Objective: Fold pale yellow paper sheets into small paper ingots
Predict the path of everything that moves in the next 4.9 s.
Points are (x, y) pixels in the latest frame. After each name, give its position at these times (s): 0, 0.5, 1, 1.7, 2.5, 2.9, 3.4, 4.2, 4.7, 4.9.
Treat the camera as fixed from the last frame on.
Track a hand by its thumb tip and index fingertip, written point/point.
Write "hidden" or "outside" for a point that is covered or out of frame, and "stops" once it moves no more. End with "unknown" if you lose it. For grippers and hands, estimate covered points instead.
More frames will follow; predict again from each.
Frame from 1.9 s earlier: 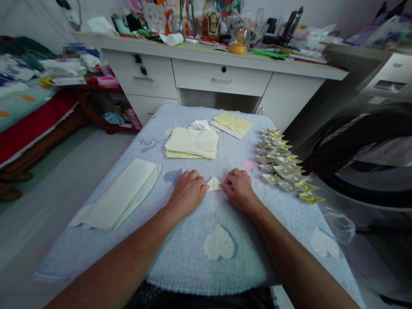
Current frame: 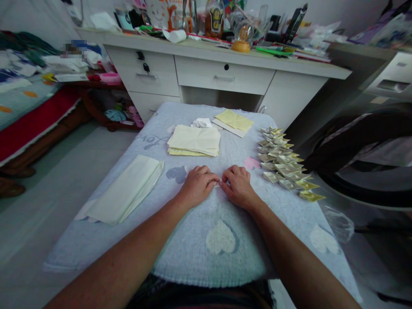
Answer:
folded pale yellow paper: (218, 183) (213, 182) (214, 182) (217, 182) (214, 180) (215, 183) (215, 186) (211, 175) stops
left hand: (216, 182)/(219, 182) (213, 184)/(218, 180) (204, 185)/(217, 182) (204, 185)/(217, 180) (209, 179)/(211, 180) (212, 178)/(213, 179) (211, 177)/(212, 181) (213, 179)/(213, 174) (213, 180)/(213, 180) (212, 181)/(211, 181)
right hand: (221, 183)/(223, 182) (214, 183)/(222, 182) (218, 183)/(223, 182) (228, 182)/(226, 180) (220, 180)/(217, 182) (218, 183)/(218, 187) (219, 182)/(219, 190) (221, 179)/(223, 188) stops

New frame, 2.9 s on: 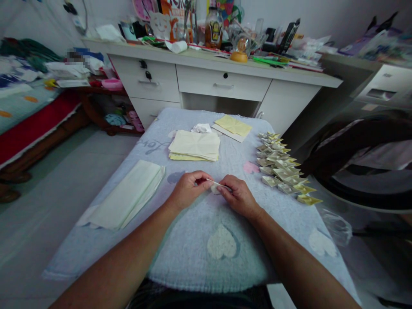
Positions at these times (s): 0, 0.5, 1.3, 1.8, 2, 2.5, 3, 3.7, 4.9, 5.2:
folded pale yellow paper: (216, 187) (216, 190) (211, 179) (210, 178) (210, 179) (213, 179) (218, 189) (219, 195) (221, 182) (220, 181)
left hand: (212, 183)/(213, 184) (212, 181)/(213, 186) (214, 184)/(214, 179) (213, 185)/(213, 185) (212, 185)/(212, 185) (214, 183)/(210, 187) (218, 189)/(209, 195) (219, 191)/(213, 198) (221, 192)/(218, 183) (221, 191)/(216, 182)
right hand: (218, 187)/(218, 192) (220, 187)/(219, 194) (221, 184)/(223, 192) (222, 183)/(223, 191) (219, 186)/(223, 194) (219, 188)/(224, 196) (220, 189)/(224, 196) (227, 181)/(229, 189) (219, 186)/(223, 189) (218, 185)/(224, 189)

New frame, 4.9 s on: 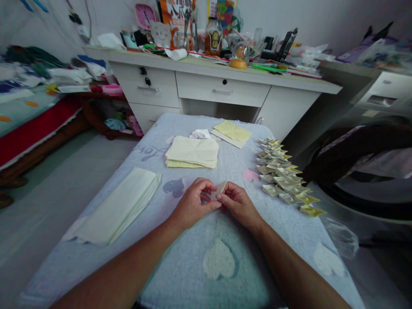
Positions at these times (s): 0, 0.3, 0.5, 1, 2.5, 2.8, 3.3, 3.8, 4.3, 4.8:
folded pale yellow paper: (219, 191) (218, 191) (217, 190) (217, 192) (212, 190) (215, 198) (216, 198) (216, 201) (214, 193) (213, 199)
left hand: (219, 202)/(216, 192) (219, 201)/(214, 191) (217, 200)/(213, 190) (215, 196)/(211, 188) (219, 199)/(214, 196) (220, 205)/(214, 203) (220, 203)/(211, 208) (216, 194)/(212, 201) (210, 187)/(210, 193) (208, 194)/(209, 195)
right hand: (217, 196)/(221, 199) (216, 195)/(222, 199) (216, 194)/(222, 198) (218, 193)/(223, 186) (219, 192)/(220, 197) (218, 192)/(221, 199) (219, 193)/(220, 198) (218, 193)/(219, 197) (216, 195)/(221, 187) (223, 205)/(217, 197)

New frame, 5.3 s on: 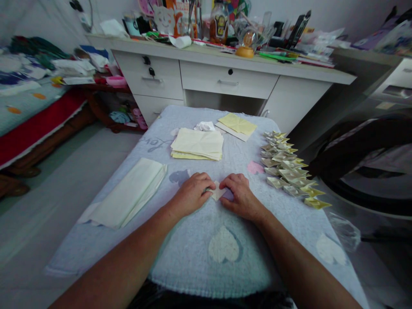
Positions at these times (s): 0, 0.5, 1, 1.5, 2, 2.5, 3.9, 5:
left hand: (210, 192)/(216, 191) (211, 197)/(215, 193) (212, 190)/(212, 194) (212, 189)/(211, 192) (212, 189)/(210, 191) (213, 187)/(209, 191) (212, 186)/(208, 186) (214, 186)/(219, 185)
right hand: (223, 199)/(220, 190) (220, 194)/(219, 194) (222, 193)/(221, 192) (222, 191)/(223, 191) (222, 188)/(223, 191) (222, 187)/(223, 190) (220, 186)/(224, 188) (218, 186)/(224, 188)

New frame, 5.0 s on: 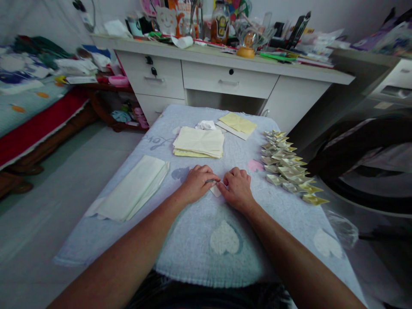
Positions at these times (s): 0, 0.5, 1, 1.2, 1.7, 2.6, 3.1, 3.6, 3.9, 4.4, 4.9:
folded pale yellow paper: (216, 189) (218, 189) (217, 187) (218, 187) (220, 183) (223, 184) (223, 186) (222, 186) (222, 185) (220, 177) (220, 188)
left hand: (215, 183)/(220, 182) (213, 184)/(220, 182) (213, 184)/(220, 175) (214, 184)/(218, 176) (218, 182)/(218, 179) (222, 183)/(217, 185) (221, 180)/(217, 182) (222, 180)/(218, 184) (221, 178)/(216, 182) (215, 179)/(214, 178) (209, 190)/(214, 191)
right hand: (219, 183)/(225, 185) (224, 184)/(226, 184) (221, 185)/(225, 183) (220, 186)/(224, 183) (222, 182)/(224, 184) (223, 183)/(225, 186) (220, 188)/(222, 188) (219, 190)/(222, 193) (219, 188)/(220, 190) (227, 184)/(226, 183) (229, 188)/(223, 188)

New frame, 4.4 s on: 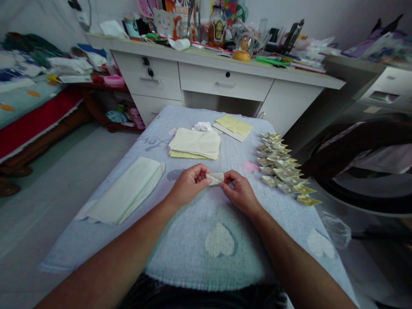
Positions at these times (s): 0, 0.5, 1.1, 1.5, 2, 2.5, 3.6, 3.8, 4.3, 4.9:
folded pale yellow paper: (215, 179) (215, 189) (214, 188) stops
left hand: (211, 181)/(209, 179) (205, 191)/(210, 192) (208, 193)/(209, 195) (210, 190)/(208, 193) (209, 190)/(206, 193) (208, 186)/(205, 191) (211, 188)/(216, 186) (211, 188)/(216, 185) (210, 188)/(214, 182) (212, 188)/(211, 186)

